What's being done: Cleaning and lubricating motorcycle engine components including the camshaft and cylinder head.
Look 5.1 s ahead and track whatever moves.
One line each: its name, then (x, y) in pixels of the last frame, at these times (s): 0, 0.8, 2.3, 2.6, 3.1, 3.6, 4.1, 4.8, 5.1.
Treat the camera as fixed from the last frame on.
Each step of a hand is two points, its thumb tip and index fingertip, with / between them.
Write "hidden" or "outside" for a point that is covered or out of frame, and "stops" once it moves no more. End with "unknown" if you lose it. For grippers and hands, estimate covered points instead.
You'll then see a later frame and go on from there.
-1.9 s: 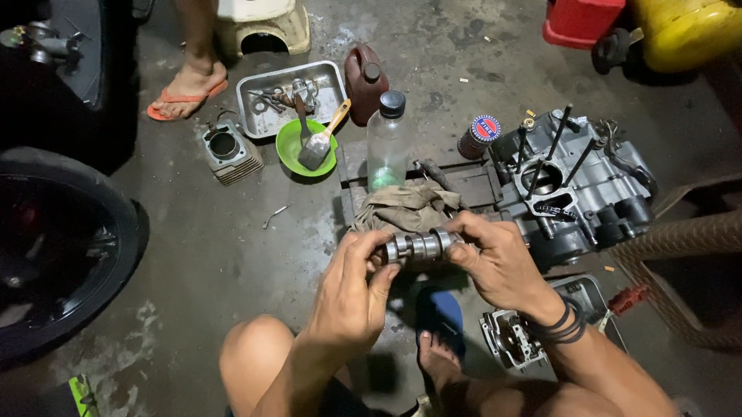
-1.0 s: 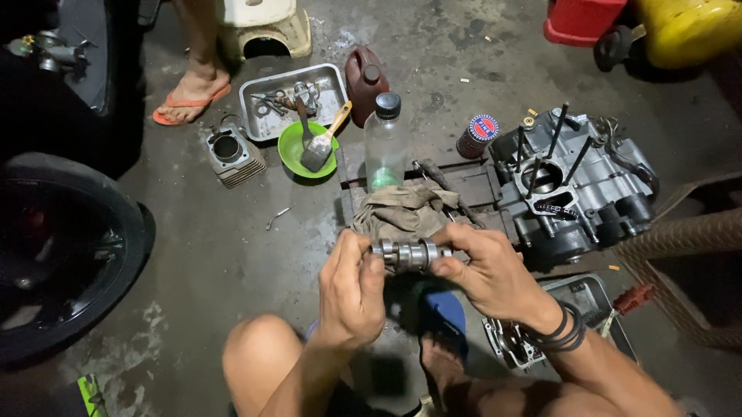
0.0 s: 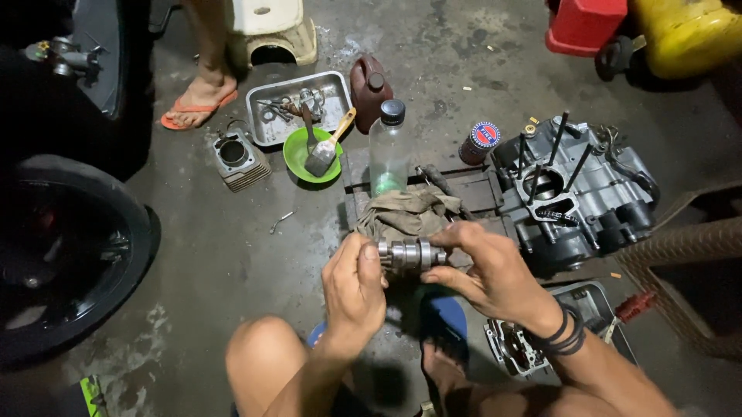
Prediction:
right hand: (431, 272)/(433, 244) (429, 279)/(433, 254) (435, 253)/(427, 226) (433, 268)/(432, 240) (433, 261)/(431, 254) (441, 262)/(438, 269) (438, 270)/(437, 251) (443, 273)/(441, 249) (445, 273)/(439, 259)

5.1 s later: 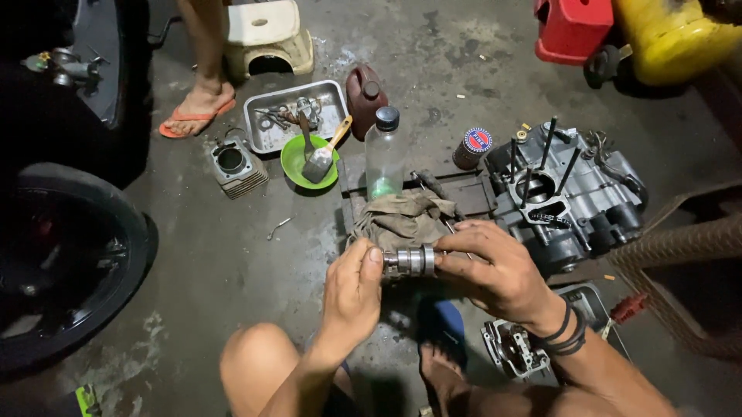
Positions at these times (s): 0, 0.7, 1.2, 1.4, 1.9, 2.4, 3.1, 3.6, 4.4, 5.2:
steel camshaft with bearings: (409, 261) (414, 268) (412, 258) (415, 260) (410, 275) (409, 307) (413, 267) (411, 264) (397, 281) (394, 293)
left hand: (375, 251)/(380, 272) (387, 263)/(383, 274) (380, 249)/(395, 265) (381, 250)/(394, 269) (386, 281)/(383, 271) (380, 326)/(377, 298) (378, 259)/(394, 278) (375, 256)/(388, 277) (422, 313)/(398, 249) (427, 292)/(402, 264)
right hand: (442, 276)/(437, 262) (445, 280)/(452, 264) (441, 273)/(456, 275) (445, 281)/(446, 267) (444, 285)/(449, 266) (446, 322)/(451, 304) (445, 289)/(449, 285) (440, 281)/(455, 283) (422, 279)/(420, 260) (409, 278)/(393, 262)

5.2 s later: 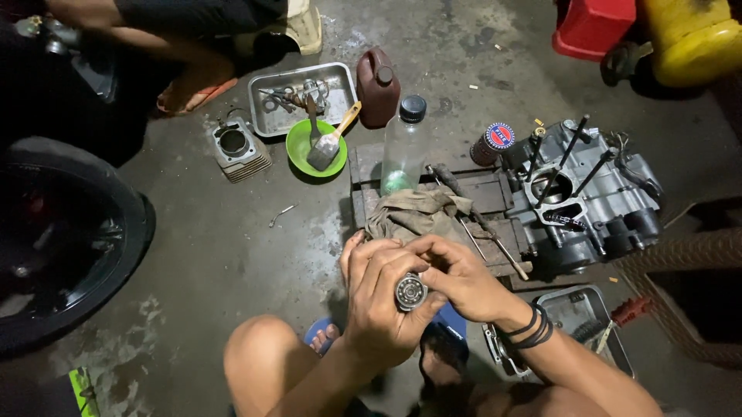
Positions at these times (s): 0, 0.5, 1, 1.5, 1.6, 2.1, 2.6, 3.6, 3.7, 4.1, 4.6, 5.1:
steel camshaft with bearings: (409, 292) (416, 304) (401, 294) (390, 280) (390, 279) (374, 264) (427, 256) (460, 295) (455, 299) (463, 302) stops
worn white toothbrush: (603, 337) (603, 337) (603, 337) (603, 337) (603, 337) (603, 337) (582, 325) (568, 317) (574, 319) (579, 341) (578, 362) (565, 343)
left hand: (449, 295)/(422, 264) (452, 308)/(429, 266) (433, 301)/(419, 256) (422, 286)/(411, 256) (420, 286)/(410, 257) (399, 270)/(395, 256) (450, 256)/(446, 259) (470, 305)/(464, 305) (465, 308)/(459, 309) (474, 311)/(465, 313) stops
right hand: (423, 277)/(406, 259) (424, 275)/(414, 260) (422, 274)/(414, 262) (421, 279)/(418, 269) (422, 280)/(417, 270) (418, 296)/(407, 277) (567, 241)/(566, 234) (560, 332)/(563, 335) (562, 334)/(562, 339) (554, 338)/(558, 337) (548, 338)/(546, 336) (567, 356)/(550, 351)

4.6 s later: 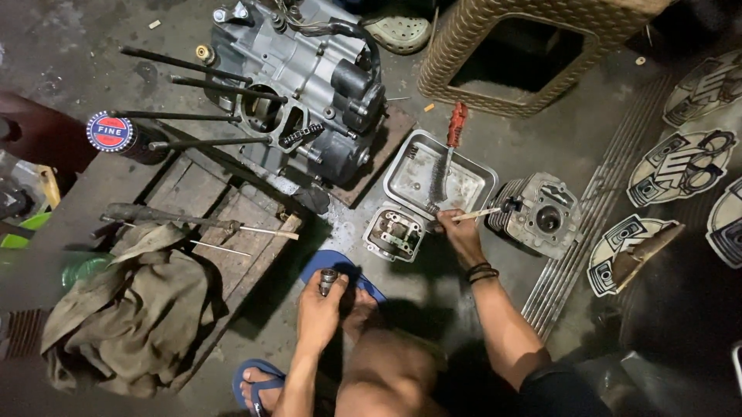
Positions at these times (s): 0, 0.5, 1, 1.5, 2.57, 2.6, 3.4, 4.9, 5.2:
steel camshaft with bearings: (327, 281) (332, 281) (293, 340) outside outside outside outside outside outside
clear plastic bottle with black cap: (70, 273) (70, 273) (70, 273) (70, 273) (99, 269) (96, 270) outside outside outside
worn white toothbrush: (475, 214) (454, 210) hidden hidden hidden hidden hidden hidden hidden
left hand: (341, 281)/(340, 284) (346, 281)/(345, 284) (292, 340)/(301, 315) outside outside outside outside outside outside
right hand: (441, 216)/(441, 214) (461, 221)/(450, 224) (480, 213)/(486, 190) outside outside outside outside outside outside

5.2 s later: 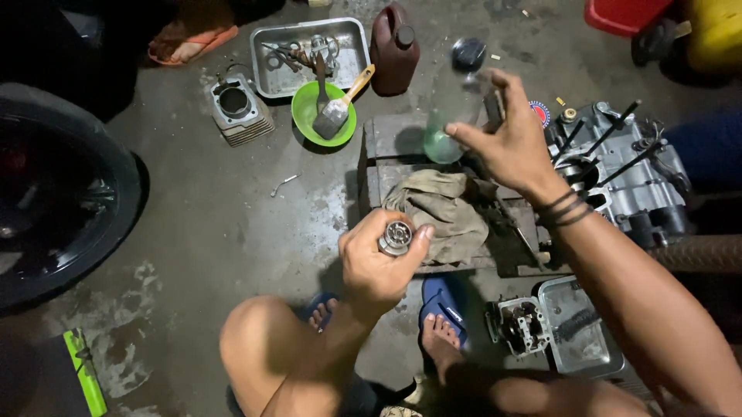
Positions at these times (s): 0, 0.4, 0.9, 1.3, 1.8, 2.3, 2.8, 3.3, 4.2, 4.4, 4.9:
steel camshaft with bearings: (395, 237) (402, 254) (403, 258) (403, 254) (402, 260) (404, 261) (406, 260) (403, 255) stops
clear plastic bottle with black cap: (454, 104) (433, 109) (440, 113) stops
worn white toothbrush: hidden hidden hidden (433, 236) (423, 251) (425, 238) (435, 245) (432, 256) (450, 219) (458, 209) (491, 173)
left hand: (428, 231)/(413, 234) (433, 240)/(417, 244) (431, 237)/(415, 251) (434, 243)/(411, 242) (432, 248)/(414, 247) (444, 250)/(418, 252) (430, 249)/(417, 245) (430, 245)/(416, 244) (425, 246)/(414, 243) (424, 241)/(412, 244) (426, 235)/(414, 244)
right hand: (451, 134)/(481, 75) (431, 132)/(459, 78) (517, 126)/(509, 119) (440, 254)/(425, 233) (435, 259)/(428, 243) (436, 261)/(434, 249) (449, 258)/(441, 239) (445, 265)/(436, 248) (460, 235)/(450, 217) (469, 218)/(453, 211) (492, 187)/(484, 171)

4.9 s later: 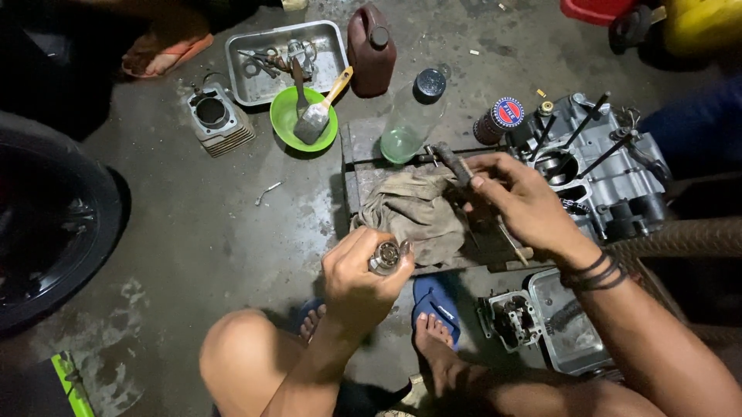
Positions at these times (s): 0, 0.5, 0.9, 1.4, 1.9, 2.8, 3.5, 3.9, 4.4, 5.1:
steel camshaft with bearings: (385, 257) (400, 264) (403, 266) (406, 269) (407, 276) (394, 281) (392, 287) (365, 248) (358, 234) (351, 227)
clear plastic bottle with black cap: (414, 116) (414, 116) (414, 116) (414, 116) (414, 116) (414, 116) (414, 116) (414, 116) (419, 114) (470, 155)
worn white toothbrush: (471, 174) (480, 170) (495, 198) (495, 198) (495, 198) (495, 198) (495, 198) hidden hidden hidden
left hand: (407, 241)/(396, 250) (416, 254)/(404, 250) (429, 257)/(401, 240) (435, 264)/(401, 245) (445, 276)/(406, 243) (386, 274)/(387, 225) (389, 305)/(396, 253) (379, 272)/(358, 221) (354, 254)/(341, 211) (359, 241)/(353, 210)
right hand: (473, 187)/(464, 171) (468, 200)/(479, 184) (417, 275)/(409, 245) (415, 281)/(412, 249) (414, 285)/(423, 270) (409, 284)/(405, 268) (407, 298)/(408, 282) (412, 224)/(437, 192) (413, 143)/(433, 81) (457, 163)/(403, 146)

